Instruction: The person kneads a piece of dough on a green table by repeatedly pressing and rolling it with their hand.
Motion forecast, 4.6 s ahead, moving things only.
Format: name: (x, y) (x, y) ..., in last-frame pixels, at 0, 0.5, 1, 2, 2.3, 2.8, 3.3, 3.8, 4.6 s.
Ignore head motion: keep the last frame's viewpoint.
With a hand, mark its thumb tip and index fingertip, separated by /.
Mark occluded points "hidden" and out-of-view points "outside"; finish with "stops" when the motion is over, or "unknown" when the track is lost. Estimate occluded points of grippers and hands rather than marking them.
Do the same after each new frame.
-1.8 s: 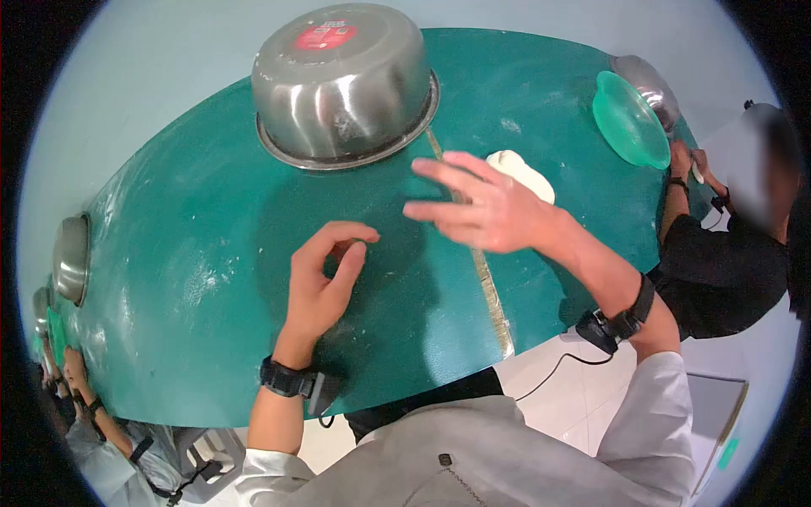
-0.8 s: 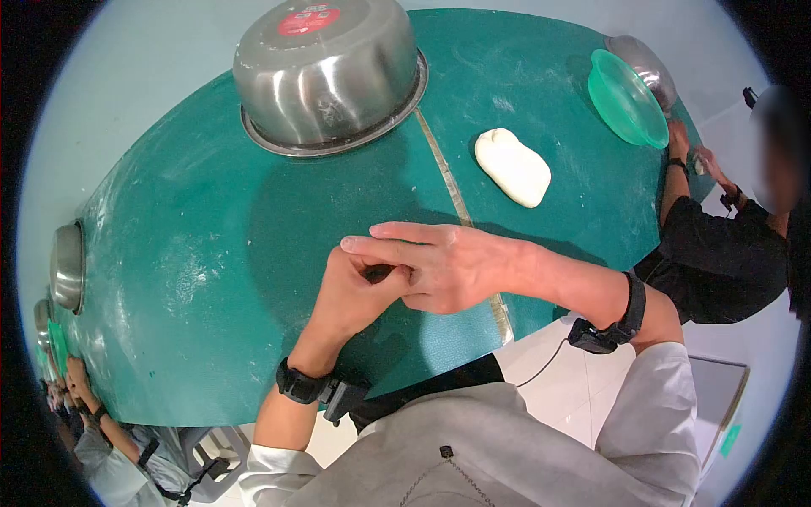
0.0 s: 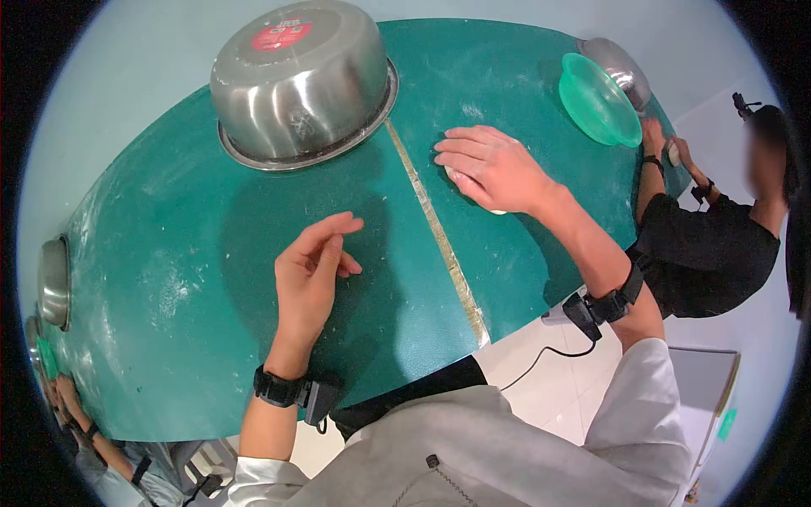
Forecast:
piece of white dough: (482, 180) (484, 175) (491, 183) (508, 199) (508, 199) (508, 199) (508, 199) (495, 195) (503, 203)
left hand: (338, 234)/(349, 221) (344, 245)/(355, 240) (342, 249)/(353, 246) (347, 256)/(362, 254) (450, 243)/(466, 215) (494, 227)/(495, 206) (401, 210)/(393, 206) (289, 240)/(303, 254) (272, 230)/(290, 244)
right hand: (454, 175)/(439, 159) (518, 131)/(479, 84) (451, 146)/(464, 152) (492, 232)/(482, 224) (489, 238)/(471, 229) (482, 236)/(467, 216) (484, 218)/(472, 209) (475, 167)/(484, 176) (511, 181)/(502, 180)

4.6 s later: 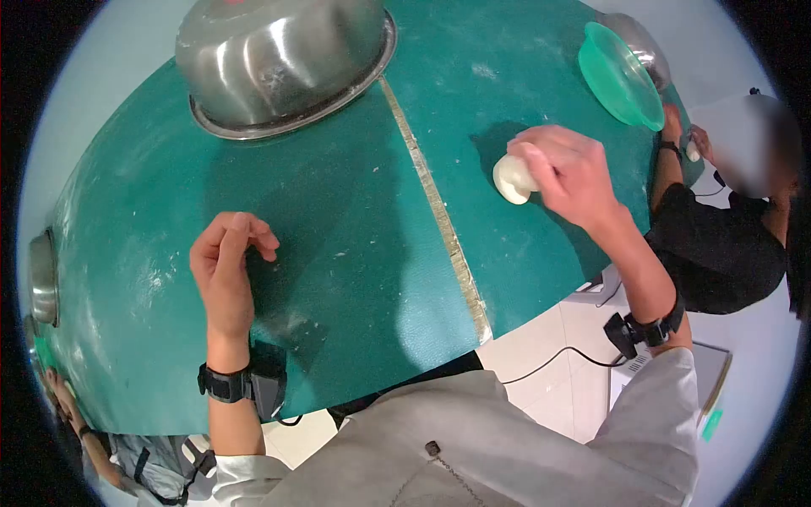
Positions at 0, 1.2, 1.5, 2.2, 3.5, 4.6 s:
piece of white dough: (517, 179) (510, 182) (499, 161) (551, 173) (505, 159) (503, 171)
left hand: (236, 215)/(259, 229) (241, 225)/(258, 239) (248, 222)/(264, 241) (256, 220)/(271, 238) (270, 226)/(281, 241) (269, 227)/(283, 241)
right hand: (529, 154)/(517, 151) (495, 172)/(489, 159) (477, 156)/(482, 142) (580, 107)/(549, 123) (459, 91)/(488, 111) (464, 115)/(483, 131)

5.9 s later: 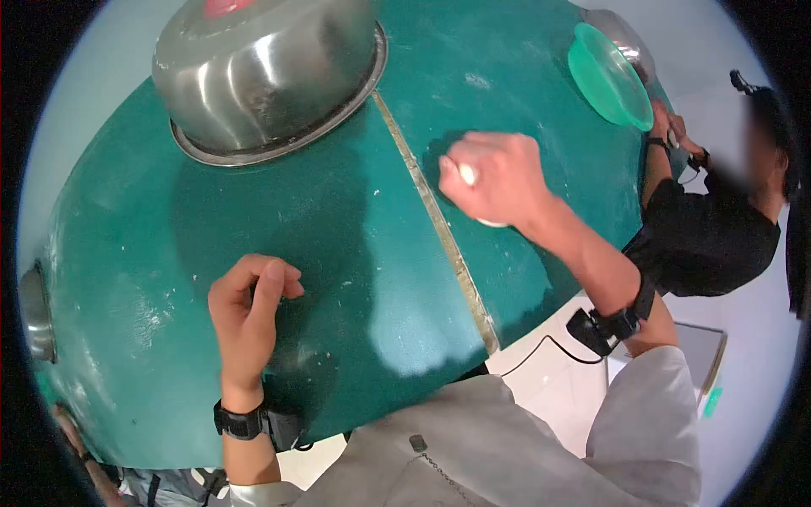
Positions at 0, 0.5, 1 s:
piece of white dough: (487, 193) (507, 222) (492, 198)
left hand: (278, 265)/(293, 279) (260, 263)/(278, 275) (273, 265)/(289, 277)
right hand: (442, 171)/(459, 176) (498, 202)/(499, 195) (478, 185)/(477, 172)

